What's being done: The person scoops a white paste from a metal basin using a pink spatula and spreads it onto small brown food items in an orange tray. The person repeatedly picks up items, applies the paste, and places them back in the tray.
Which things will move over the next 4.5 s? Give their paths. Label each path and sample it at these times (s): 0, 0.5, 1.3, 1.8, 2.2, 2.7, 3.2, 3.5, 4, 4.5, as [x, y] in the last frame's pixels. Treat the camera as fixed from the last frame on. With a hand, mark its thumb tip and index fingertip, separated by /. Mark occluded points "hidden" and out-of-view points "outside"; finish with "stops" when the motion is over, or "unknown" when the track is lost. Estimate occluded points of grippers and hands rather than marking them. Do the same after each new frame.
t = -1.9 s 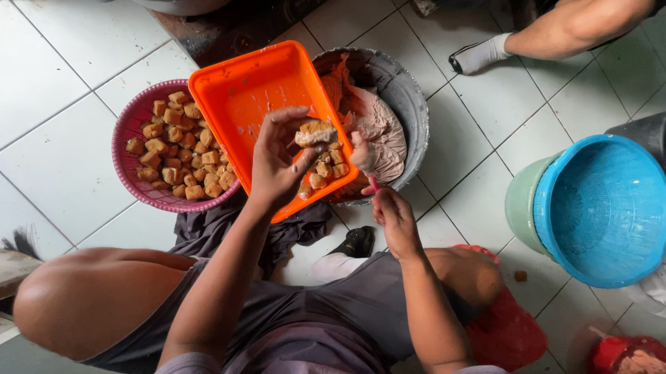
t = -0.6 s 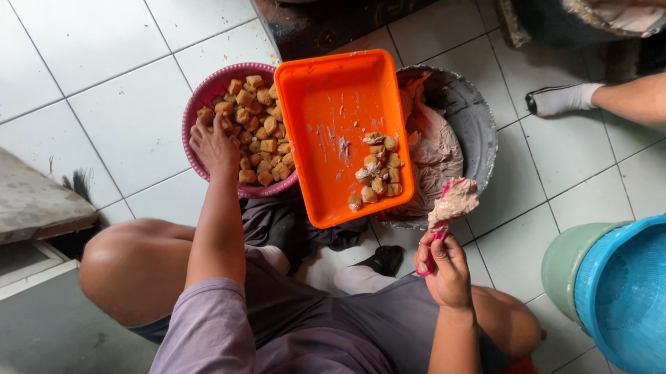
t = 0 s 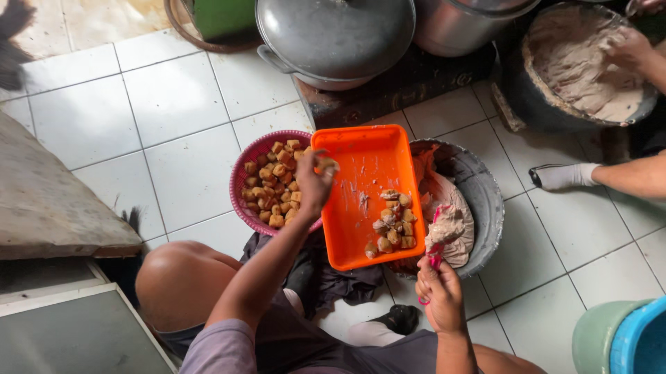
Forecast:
pink spatula: [436, 249] [469, 250] [470, 256] [473, 266] [483, 267] [462, 264] [466, 262] [465, 274] [460, 275] [446, 267]
fried tofu piece: [327, 166] [423, 258] [439, 249] [428, 236] [412, 216] [410, 229] [380, 214] [375, 221] [376, 215] [376, 215]
left hand: [331, 164]/[327, 152] [427, 260]/[430, 251] [446, 272]/[458, 230] [438, 252]/[435, 234] [420, 232]/[422, 210] [428, 248]/[424, 227] [393, 223]/[387, 205] [384, 232]/[378, 205] [260, 195]/[246, 178] [256, 197]/[247, 198]
right hand: [429, 263]/[421, 266] [449, 263]/[449, 262] [478, 276]/[466, 262] [473, 277]/[481, 269] [486, 282]/[489, 274] [469, 282]/[462, 272] [472, 282]/[455, 279] [471, 288]/[454, 286] [469, 285]/[448, 289] [451, 277]/[434, 281]

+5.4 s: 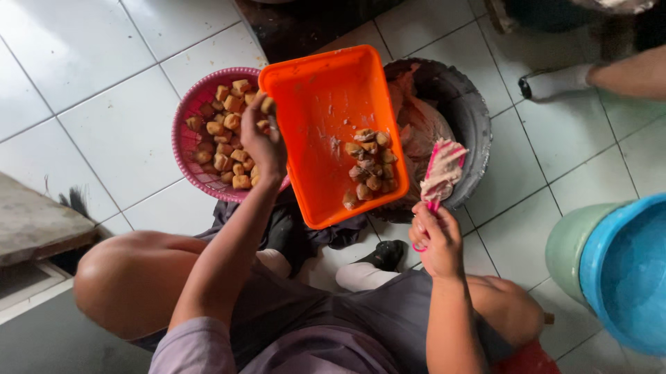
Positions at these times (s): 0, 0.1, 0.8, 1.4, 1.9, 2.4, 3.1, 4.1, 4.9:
pink spatula: [436, 192] [439, 190] [437, 199] [456, 194] [431, 190] [453, 211] [433, 217] [480, 163] [439, 124]
fried tofu piece: [266, 105] [315, 115] [399, 205] [406, 210] [421, 205] [402, 186] [395, 189] [348, 171] [348, 171]
left hand: [273, 116]/[267, 102] [319, 125]/[316, 109] [408, 203]/[407, 202] [404, 208]/[408, 210] [426, 211]/[429, 190] [402, 193]/[415, 164] [413, 202]/[409, 181] [297, 126]/[287, 119] [251, 164]/[239, 155]
right hand: [425, 209]/[418, 212] [420, 207]/[417, 208] [407, 219]/[411, 207] [426, 211]/[424, 209] [437, 214]/[419, 217] [459, 226]/[454, 222] [444, 238]/[440, 232] [476, 175]/[466, 174] [432, 130]/[434, 121]

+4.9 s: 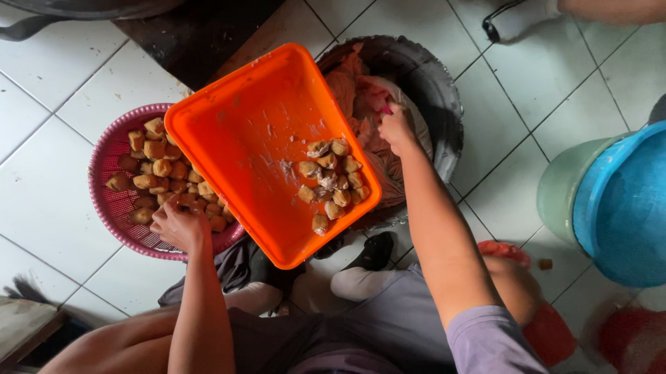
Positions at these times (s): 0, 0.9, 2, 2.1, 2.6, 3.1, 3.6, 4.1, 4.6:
pink spatula: [386, 107] [382, 178] [421, 221] [423, 221] [402, 215] [403, 233] [394, 236] [416, 254] [418, 251]
fried tofu piece: hidden hidden hidden hidden [365, 221] [362, 248] [362, 225] [361, 225] [354, 232]
left hand: [190, 205]/[173, 198] [156, 209]/[145, 208] [135, 198]/[107, 190] [125, 198]/[108, 192] [366, 234]/[353, 229] [369, 252]/[375, 248] [368, 245]/[370, 222] [381, 260]/[370, 221] [360, 253]/[363, 237]
right hand: [381, 115]/[380, 104] [385, 206]/[376, 201] [418, 242]/[411, 239] [419, 241]/[412, 238] [369, 243]/[377, 229] [387, 260]/[383, 256] [406, 256]/[388, 246] [421, 269]/[426, 261] [424, 266]/[422, 259]

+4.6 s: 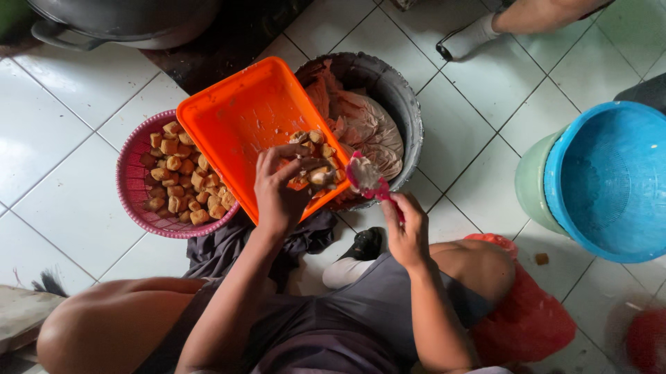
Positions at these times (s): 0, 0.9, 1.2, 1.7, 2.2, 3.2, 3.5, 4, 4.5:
pink spatula: [378, 187] [382, 182] [382, 198] [367, 188] [357, 171] [378, 149] [367, 165] [376, 165] [387, 164]
fried tofu piece: [321, 176] [281, 149] [286, 140] [305, 120] stops
fried tofu piece: hidden hidden hidden hidden [176, 154] [352, 178] [337, 157] [336, 160] [312, 152]
left hand: [322, 183]/[318, 160] [289, 152]/[281, 143] [291, 147]/[279, 126] [180, 204]/[165, 200] [177, 151]/[173, 153] [339, 178]/[349, 176] [333, 153]/[335, 152] [345, 181]/[336, 130] [317, 159]/[313, 137]
right hand: [383, 199]/[383, 196] [390, 195]/[375, 200] [388, 207]/[373, 211] [377, 194]/[360, 206] [353, 190]/[350, 199] [360, 176]/[358, 176] [378, 179]/[357, 188] [382, 177]/[378, 172] [400, 178]/[391, 174]

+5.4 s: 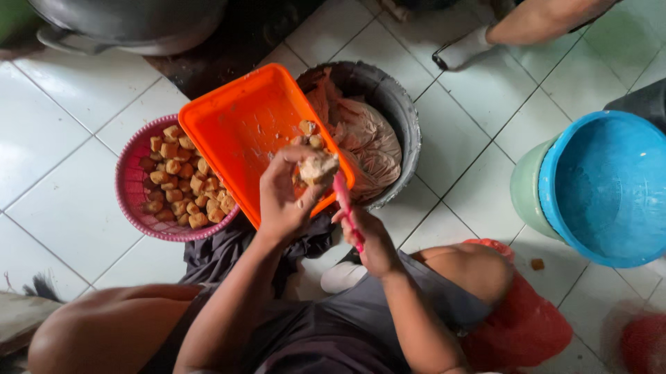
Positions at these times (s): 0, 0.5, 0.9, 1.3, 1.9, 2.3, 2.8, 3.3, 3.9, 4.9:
pink spatula: [347, 206] [394, 183] [372, 145] [353, 150] [329, 98] [359, 114] [376, 143] [367, 136] [366, 144] [383, 162]
fried tofu piece: [317, 168] [272, 152] [278, 151] stops
fried tofu piece: hidden hidden hidden hidden hidden [166, 164] [237, 162] [339, 168] [340, 177] [345, 151]
left hand: [327, 185]/[315, 162] [280, 161]/[267, 146] [171, 174]/[151, 162] [193, 212]/[159, 202] [165, 212]/[160, 220] [160, 164]/[163, 165] [231, 160]/[239, 157] [330, 166]/[342, 162] [336, 172]/[348, 172] [346, 171]/[341, 139]
right hand: [357, 211]/[336, 220] [403, 197]/[380, 201] [372, 155]/[361, 149] [351, 145]/[349, 143] [336, 108]/[328, 108] [366, 135]/[364, 143] [381, 153]/[375, 163] [349, 172]/[351, 158] [356, 174]/[352, 177] [399, 176]/[403, 169]

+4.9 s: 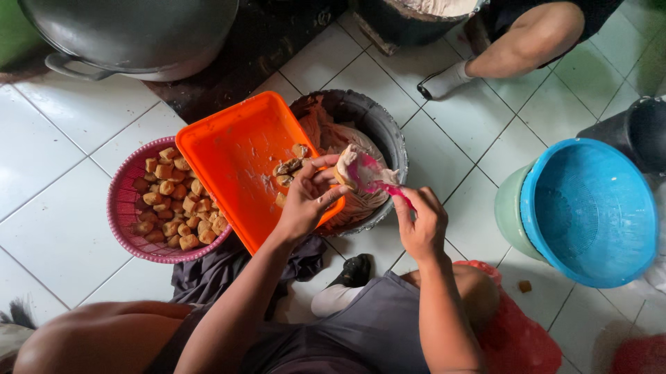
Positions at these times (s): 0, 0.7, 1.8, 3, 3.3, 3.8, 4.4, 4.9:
pink spatula: [381, 182] [378, 190] [380, 196] [370, 193] [361, 176] [348, 171] [328, 197] [341, 197]
fried tofu piece: [344, 170] [320, 152] [265, 155] [286, 148] stops
fried tofu piece: hidden hidden hidden hidden [269, 175] [314, 209] [309, 203] [320, 201]
left hand: [346, 189]/[342, 159] [315, 166]/[320, 140] [268, 160]/[253, 140] [142, 208]/[132, 203] [274, 180]/[257, 159] [325, 217]/[313, 192] [306, 194]/[306, 194] [318, 225]/[307, 178]
right hand: [396, 195]/[400, 188] [399, 206]/[402, 201] [395, 219]/[363, 220] [366, 213]/[358, 215] [340, 195]/[338, 192] [319, 209]/[328, 199] [341, 214]/[323, 219] [351, 214]/[342, 206]

